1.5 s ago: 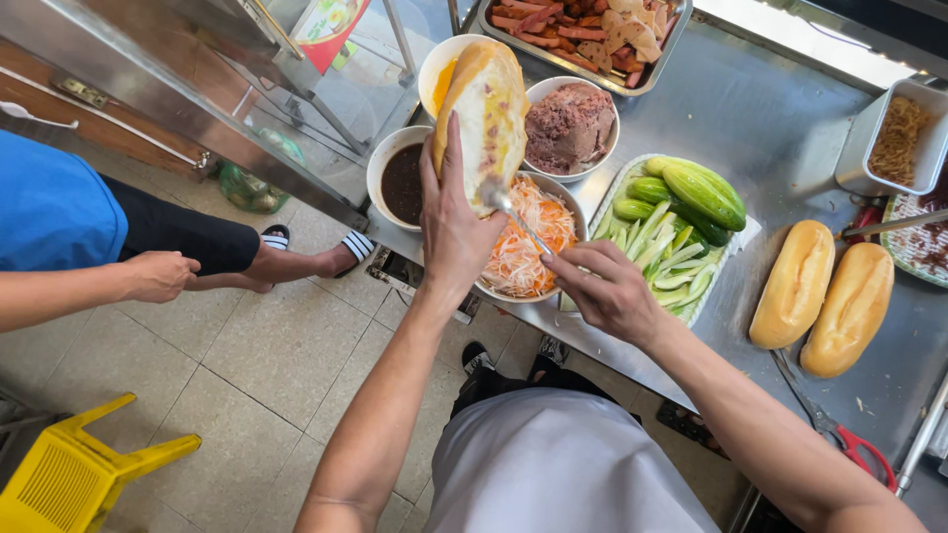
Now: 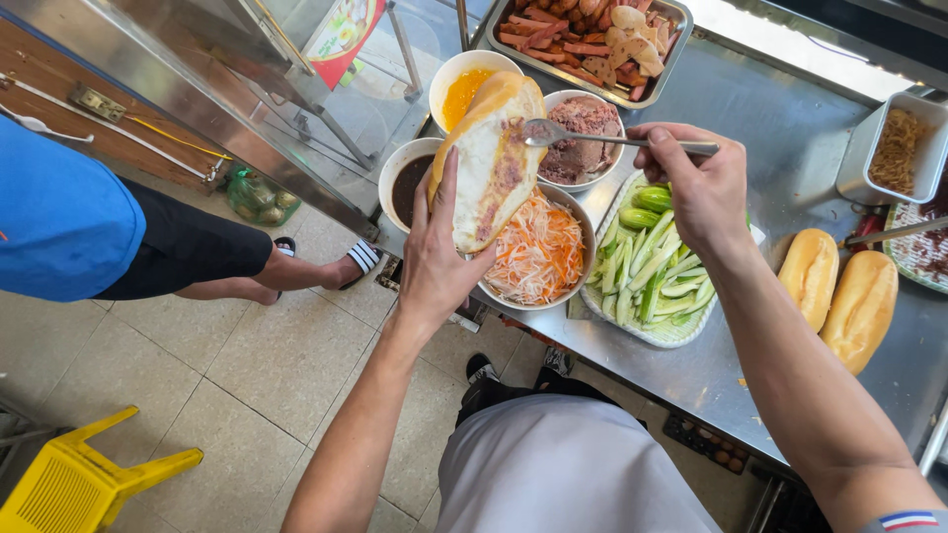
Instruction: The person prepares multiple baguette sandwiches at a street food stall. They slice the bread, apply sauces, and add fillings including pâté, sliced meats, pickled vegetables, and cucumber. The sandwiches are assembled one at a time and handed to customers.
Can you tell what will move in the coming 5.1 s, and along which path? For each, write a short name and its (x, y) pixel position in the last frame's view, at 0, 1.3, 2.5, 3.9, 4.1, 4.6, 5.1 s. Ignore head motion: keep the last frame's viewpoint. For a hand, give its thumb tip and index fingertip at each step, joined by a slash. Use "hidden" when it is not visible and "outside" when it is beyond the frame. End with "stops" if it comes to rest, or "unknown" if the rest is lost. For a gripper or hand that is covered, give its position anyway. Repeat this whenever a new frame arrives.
baguette roll: (489, 160) (488, 179) outside outside outside outside outside
metal pâté fork: (610, 139) (578, 191) hidden hidden hidden hidden hidden
left hand: (497, 244)/(446, 145) (513, 264)/(440, 168) (942, 517)/outside outside outside outside outside
right hand: (642, 136)/(624, 136) (592, 196)/(593, 180) outside outside outside outside outside

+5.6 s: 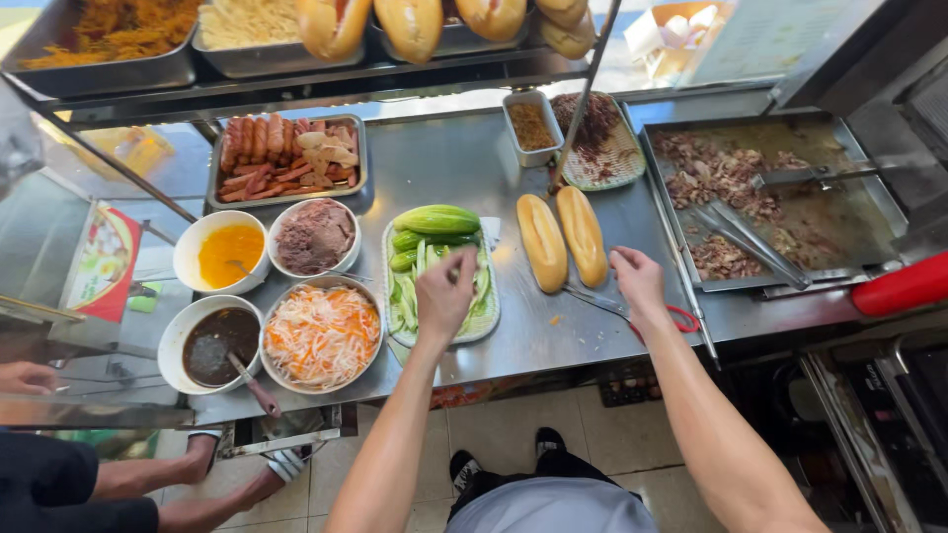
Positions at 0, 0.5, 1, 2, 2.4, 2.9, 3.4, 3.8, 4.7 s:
baguette roll: (582, 235) (588, 236) (566, 286) (462, 296) (382, 349) (255, 391) (207, 380) (186, 386) (186, 373)
metal butter spoon: (240, 268) (240, 268) (240, 268) (240, 268) (240, 268) (240, 268) (240, 268) (260, 271) (268, 261)
left hand: (473, 249)/(469, 243) (572, 286)/(542, 256) (578, 322)/(538, 269) (497, 349)/(462, 306) (396, 397)/(347, 337) (258, 441)/(208, 373) (265, 412)/(180, 396) (258, 409)/(148, 402) (248, 397)/(146, 378)
right hand: (615, 254)/(615, 249) (570, 262)/(599, 229) (576, 300)/(577, 228) (491, 334)/(464, 276) (419, 369)/(358, 300) (292, 428)/(237, 324) (236, 402)/(201, 314) (260, 296)/(251, 278) (266, 247)/(262, 253)

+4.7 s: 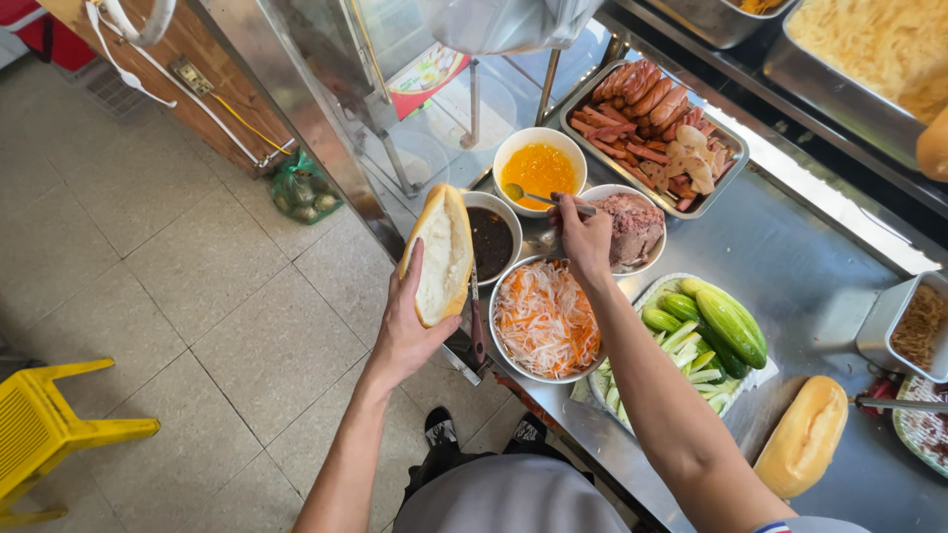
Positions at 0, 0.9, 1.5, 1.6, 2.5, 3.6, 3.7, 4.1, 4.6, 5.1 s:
baguette roll: (438, 255) (476, 224) (458, 244) (476, 233) (582, 258) (540, 258) (545, 258) (545, 258) (585, 235) (576, 258)
metal pâté fork: hidden hidden hidden hidden (609, 275) (645, 277) (635, 278) (652, 284) (615, 283) (671, 277)
metal butter spoon: (545, 200) (550, 302) (552, 190) (544, 185) hidden (601, 192) stops
left hand: (457, 315)/(417, 236) (481, 306)/(459, 209) (481, 305)/(440, 221) (484, 303)/(456, 210) (569, 314)/(557, 219) (548, 327)/(518, 237) (547, 327)/(522, 237) (546, 327)/(522, 235) (582, 311)/(558, 205) (561, 348)/(562, 235)
right hand: (564, 195)/(552, 193) (562, 313)/(545, 299) (580, 204)/(582, 191) (537, 204)/(559, 174) (624, 293)/(628, 278) (647, 283)/(641, 276) (634, 292)/(630, 277) (664, 286)/(650, 277) (619, 324)/(619, 296) (708, 287)/(690, 276)

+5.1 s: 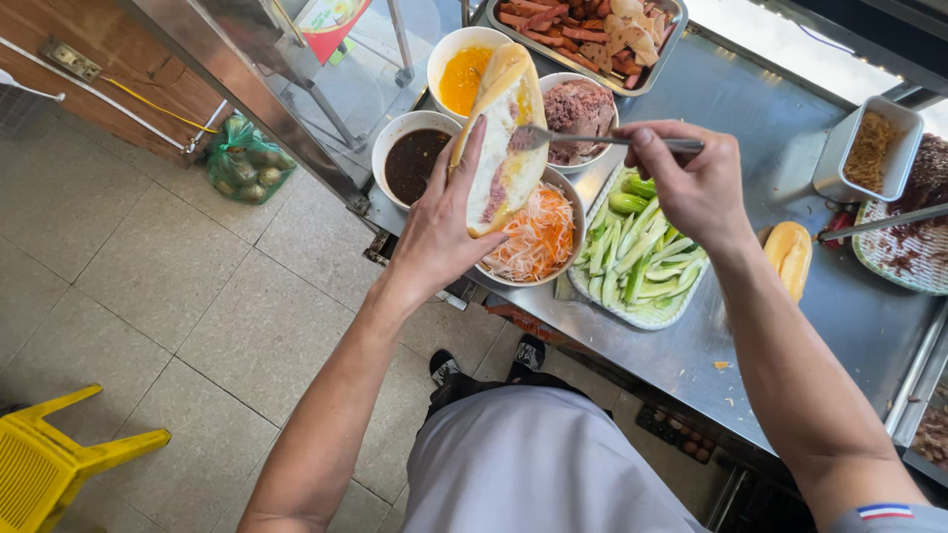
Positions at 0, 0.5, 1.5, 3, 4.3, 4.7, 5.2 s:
baguette roll: (501, 141) (469, 157) (491, 162) (514, 175) outside outside outside
metal pâté fork: (600, 139) (609, 124) (593, 156) (592, 119) hidden hidden hidden
left hand: (510, 238)/(477, 117) (480, 246)/(436, 131) (512, 229)/(464, 131) (520, 259)/(484, 157) outside outside outside
right hand: (636, 139)/(619, 133) (640, 120)/(623, 114) (628, 153)/(611, 146) (640, 109)/(631, 104) outside outside outside

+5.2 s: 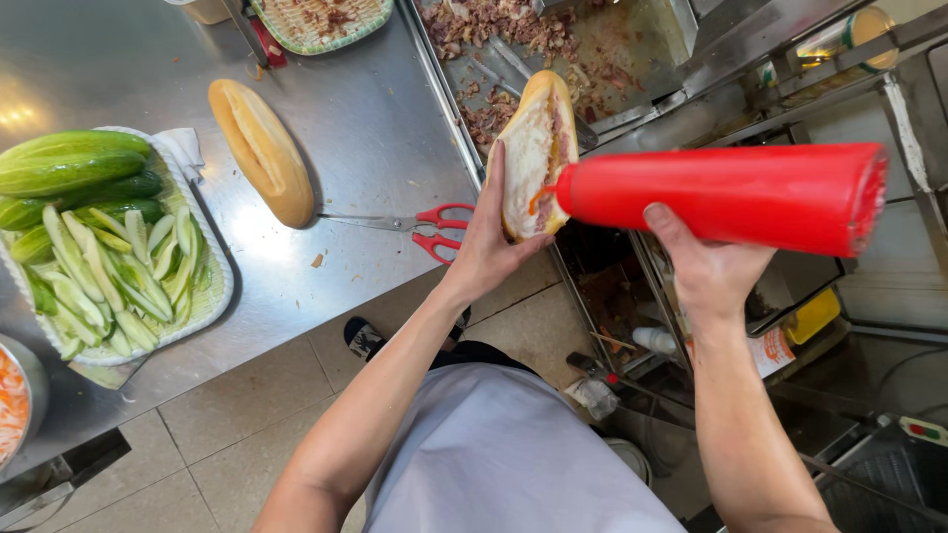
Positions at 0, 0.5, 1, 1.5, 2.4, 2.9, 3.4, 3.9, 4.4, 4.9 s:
baguette roll: (536, 155) (548, 150) (577, 54) outside outside hidden hidden hidden hidden hidden
baguette roll: (262, 152) (262, 152) (262, 152) (262, 152) (262, 152) (259, 171) (241, 216) (138, 288) (1, 421) outside
red squeeze bottle: (718, 195) (770, 139) (700, 72) (664, 114) (664, 114) (664, 114) (664, 114) hidden hidden hidden
left hand: (551, 241)/(493, 142) (559, 236)/(500, 131) (612, 178)/(528, 25) (322, 120)/outside outside (176, 201)/(154, 179) (277, 244)/(204, 204) (169, 315)/(69, 298) (22, 459)/outside outside
right hand: (656, 204)/(714, 170) (723, 159)/(764, 124) (725, 76)/(684, 70) (616, 79)/(585, 83) (254, 137)/(238, 120) (277, 171)/(305, 143) (230, 211)/(240, 149) (129, 286)/(83, 209) (0, 403)/outside outside

